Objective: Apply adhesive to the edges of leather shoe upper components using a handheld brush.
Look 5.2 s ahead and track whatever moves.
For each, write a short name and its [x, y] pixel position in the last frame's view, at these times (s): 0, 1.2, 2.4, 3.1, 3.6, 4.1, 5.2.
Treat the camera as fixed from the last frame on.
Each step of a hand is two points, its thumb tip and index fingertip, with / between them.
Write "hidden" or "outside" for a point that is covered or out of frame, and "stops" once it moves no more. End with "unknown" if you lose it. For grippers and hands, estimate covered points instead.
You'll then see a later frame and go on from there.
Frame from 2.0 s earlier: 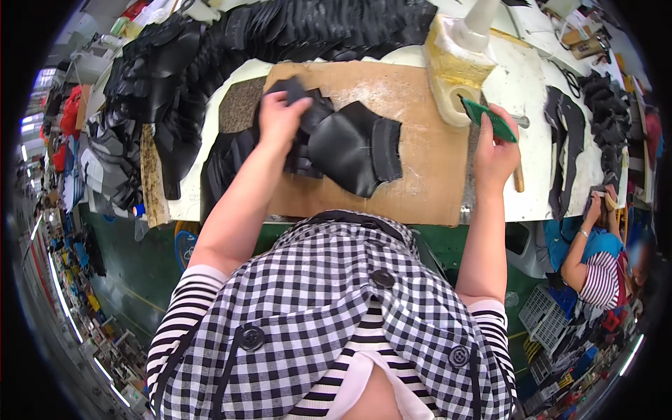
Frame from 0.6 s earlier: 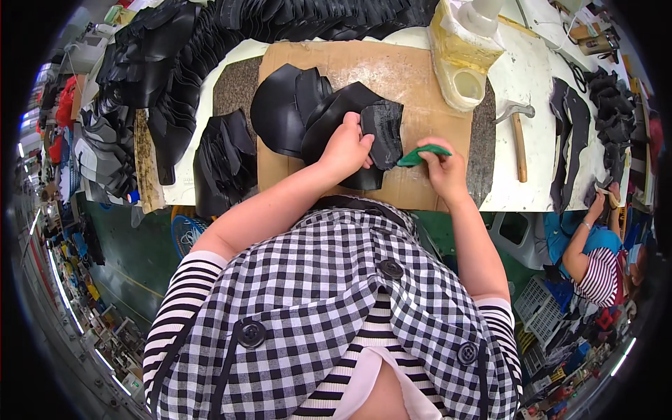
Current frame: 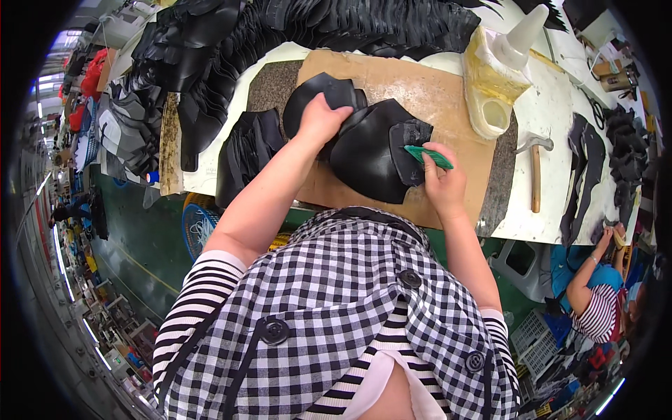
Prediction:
green glue brush: [428, 156] [527, 126] [456, 156] [484, 154] [438, 161] [425, 154] [439, 185]
black leather upper piece: [313, 103] [371, 140] [367, 150] [367, 150] hidden hidden hidden
black leather upper piece: hidden [318, 116] [324, 106] [300, 132] [360, 151] [362, 146] [358, 150]
left hand: [344, 106]/[325, 98] [399, 159]/[392, 150] [342, 117]/[327, 116] [309, 124]/[304, 115] [376, 156]/[368, 150] [388, 158]/[376, 147] [389, 159]/[378, 149]
right hand: [427, 156]/[430, 147] [523, 123]/[532, 120] [452, 152]/[460, 140] [482, 150]/[491, 143] [435, 157]/[443, 148] [430, 149]/[435, 141] [441, 182]/[446, 175]

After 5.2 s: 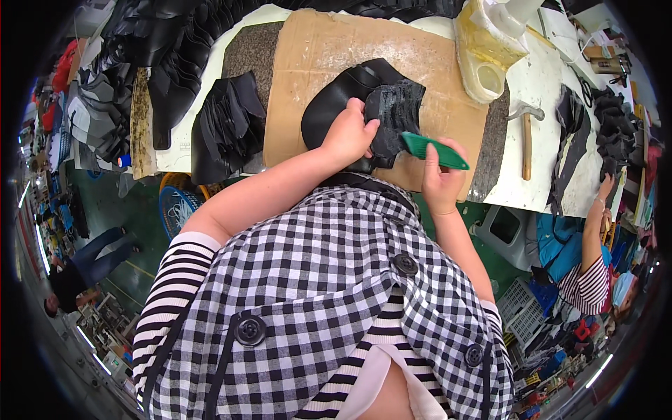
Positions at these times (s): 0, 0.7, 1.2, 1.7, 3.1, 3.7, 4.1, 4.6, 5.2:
green glue brush: [433, 150] [437, 126] [444, 165] [445, 137] [423, 94] [415, 123] [415, 125] [418, 127] [398, 122]
stack of black leather uppers: [363, 110] [372, 110] [366, 121] [363, 153] [152, 49] [146, 23] [156, 29] [160, 40] [160, 40]
left hand: [378, 124]/[365, 114] [367, 116]/[350, 98] [364, 104]/[360, 86] [382, 114]/[394, 96] [171, 37]/[157, 58] [148, 31]/[144, 42] [158, 34]/[159, 39] [147, 71]/[153, 84] [190, 148]/[172, 140]
right hand: [434, 147]/[440, 140] [439, 111]/[444, 103] [439, 161]/[441, 154] [449, 135]/[454, 126] [423, 89]/[436, 80] [416, 117]/[425, 107] [416, 119]/[427, 111] [419, 122]/[430, 113] [397, 117]/[407, 107]

